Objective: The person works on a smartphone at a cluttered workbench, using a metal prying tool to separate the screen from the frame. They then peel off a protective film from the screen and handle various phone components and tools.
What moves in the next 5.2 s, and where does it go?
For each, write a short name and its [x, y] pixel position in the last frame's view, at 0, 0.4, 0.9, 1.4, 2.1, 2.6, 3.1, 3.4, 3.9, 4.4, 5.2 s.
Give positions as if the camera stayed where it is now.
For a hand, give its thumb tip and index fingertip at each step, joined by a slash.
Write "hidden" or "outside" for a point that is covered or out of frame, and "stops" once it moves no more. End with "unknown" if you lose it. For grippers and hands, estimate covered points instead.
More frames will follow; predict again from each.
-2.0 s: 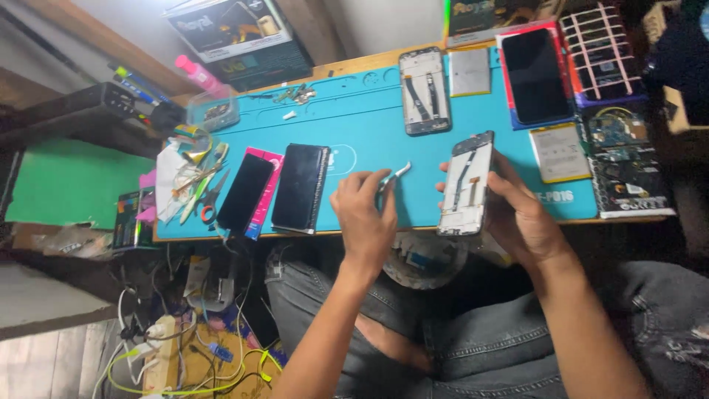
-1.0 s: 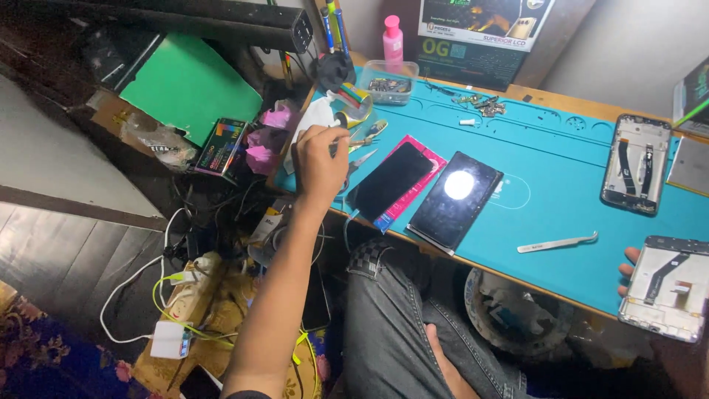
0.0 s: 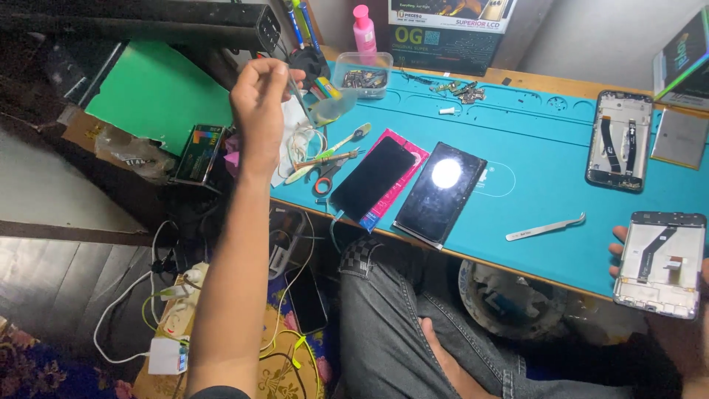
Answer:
cracked phone screen with frame: hidden [663, 264] [702, 271] outside outside [706, 292] outside outside [706, 302] [695, 296] outside
straight metal tweezers: [297, 95] [236, 97] [436, 179] outside outside outside outside outside outside outside outside
left hand: [282, 68]/[287, 69] [202, 63]/[207, 62] [551, 229]/[563, 221] outside outside outside outside outside outside outside outside

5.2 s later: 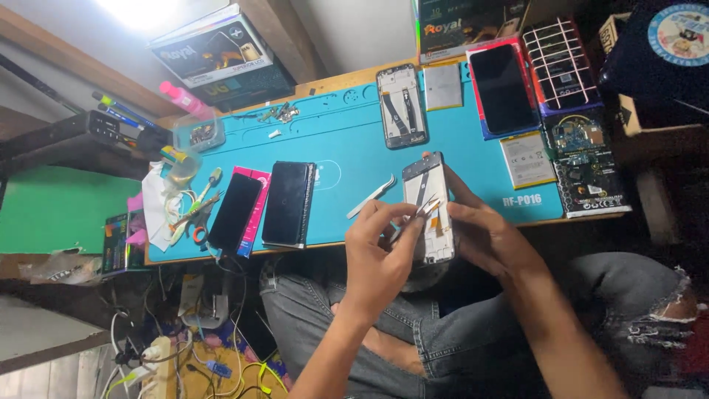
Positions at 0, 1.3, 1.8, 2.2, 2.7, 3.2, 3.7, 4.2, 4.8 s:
cracked phone screen with frame: [430, 208] [428, 197] [429, 193] [425, 186] [415, 187] [400, 179] [416, 201] [475, 162] [416, 188]
straight metal tweezers: [419, 214] [408, 184] [409, 187] [411, 178] [401, 183] [401, 191] [402, 199] [362, 192] [390, 194]
left hand: [418, 220]/[419, 211] [410, 188]/[410, 183] [413, 185]/[415, 180] [414, 183]/[415, 178] [406, 187]/[406, 181] [395, 192]/[394, 190] [399, 204]/[398, 201] [366, 197]/[368, 195] [389, 198]/[388, 195]
right hand: [441, 201]/[424, 159] [440, 179]/[429, 191] [445, 176]/[433, 190] [434, 165]/[416, 178] [419, 175]/[418, 155] [385, 191]/[420, 136] [426, 176]/[423, 174] [496, 134]/[461, 137] [435, 171]/[412, 179]

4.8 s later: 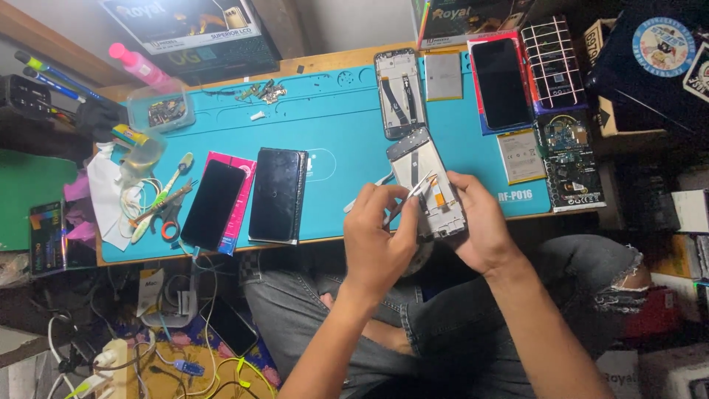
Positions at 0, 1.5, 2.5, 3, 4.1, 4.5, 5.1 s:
cracked phone screen with frame: [427, 184] [422, 190] [423, 186] [437, 176] [428, 171] [419, 173] [437, 168]
translucent plastic sheet: [143, 154] [143, 154] [143, 154] [143, 154] [143, 154] [134, 151] [335, 177]
left hand: [411, 198]/[410, 195] [417, 194]/[418, 200] [424, 196]/[427, 186] [403, 211]/[405, 198] [102, 217]/[108, 208] [113, 174]/[116, 174] [351, 198]/[351, 195]
right hand: [449, 168]/[421, 174] [433, 174]/[411, 178] [408, 222]/[425, 180] [413, 207]/[442, 165] [410, 198]/[428, 165] [404, 199]/[417, 172] [415, 196]/[444, 160]

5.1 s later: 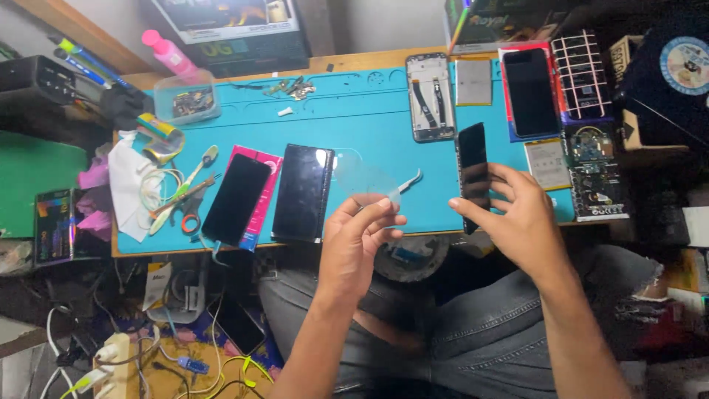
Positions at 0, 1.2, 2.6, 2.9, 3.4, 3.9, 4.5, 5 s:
cracked phone screen with frame: [473, 177] [475, 171] [462, 174] [459, 175] [456, 177] stops
translucent plastic sheet: [366, 181] [427, 176] [421, 191] [419, 191] [416, 195] [415, 193] [410, 189] [410, 181]
left hand: [387, 203]/[385, 200] [450, 186]/[450, 190] [437, 192]/[439, 194] [436, 192]/[438, 192] [435, 188]/[444, 189] [436, 185]/[438, 187] [428, 193]/[430, 200] [434, 185]/[429, 180]
right hand: [451, 204]/[479, 169] [448, 194]/[482, 164] [439, 195]/[482, 165] [439, 196]/[480, 166] [438, 193]/[479, 170] [435, 197]/[481, 172] [437, 189]/[474, 171] [433, 194]/[476, 170]

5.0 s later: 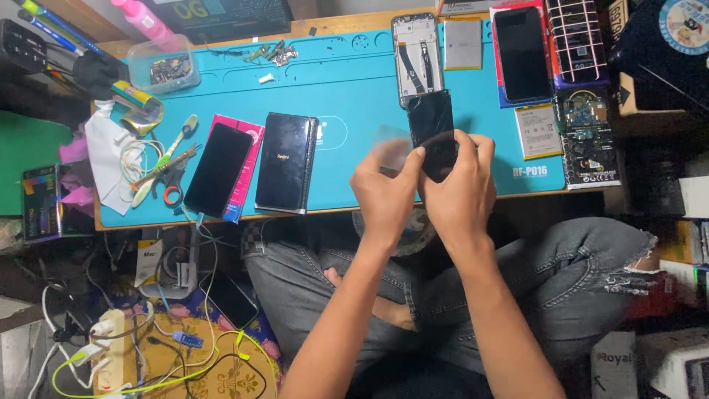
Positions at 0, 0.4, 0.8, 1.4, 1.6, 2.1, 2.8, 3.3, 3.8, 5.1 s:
cracked phone screen with frame: [434, 142] [456, 136] [470, 137] [538, 114] [497, 134] [454, 142] [471, 143] [477, 134] [478, 138] [478, 142]
straight metal tweezers: hidden hidden [452, 150] [381, 123] [374, 112] [363, 126] stops
translucent plastic sheet: [392, 150] [468, 136] [529, 114] [622, 91] [574, 106] [392, 120] [420, 117] [425, 106] [430, 107] [429, 115]
left hand: [414, 151]/[410, 146] [402, 157]/[411, 133] [445, 159]/[449, 142] [379, 141]/[378, 139] [387, 121]/[377, 111] [444, 151]/[424, 127] [443, 130]/[444, 144] [446, 121]/[446, 131] [449, 124]/[448, 133] [449, 137]/[445, 144]
right hand: [414, 161]/[458, 135] [437, 160]/[460, 129] [489, 137]/[466, 128] [572, 122]/[529, 93] [518, 139]/[491, 127] [506, 123]/[483, 102] [509, 99]/[468, 85] [514, 91]/[475, 79] [521, 96]/[481, 82] [518, 98]/[479, 86]

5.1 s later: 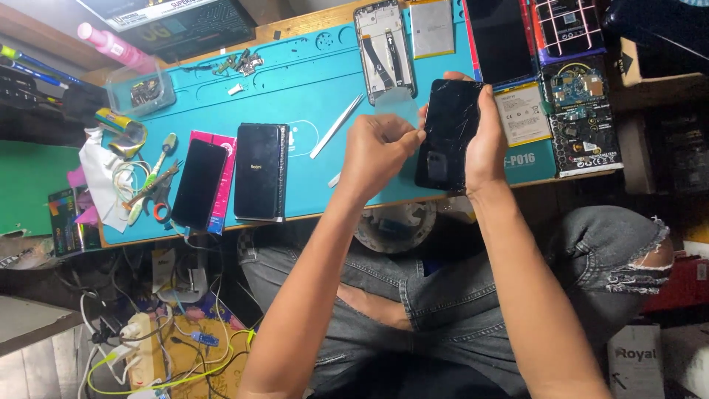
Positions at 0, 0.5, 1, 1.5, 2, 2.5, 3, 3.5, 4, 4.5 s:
cracked phone screen with frame: [449, 135] [448, 135] [449, 128] [438, 139] [446, 130] [443, 136] [415, 130] [426, 141] [434, 143] [444, 162]
translucent plastic sheet: [395, 111] [391, 129] [391, 127] [383, 138] [388, 142] [382, 151] [378, 168] [364, 203] [347, 178] [362, 186]
left hand: [419, 133]/[416, 140] [418, 149]/[414, 157] [408, 147]/[413, 161] [404, 152]/[405, 170] [409, 164]/[405, 183] [401, 174]/[403, 174] [373, 191]/[376, 186] [367, 202]/[368, 198] [369, 197]/[366, 192] [385, 201]/[386, 206]
right hand: [485, 85]/[444, 75] [486, 84]/[445, 77] [483, 86]/[439, 66] [468, 94]/[424, 83] [476, 92]/[435, 74] [477, 99]/[431, 97] [399, 134]/[446, 97] [417, 139]/[476, 97] [466, 127]/[484, 99] [503, 138]/[448, 96]

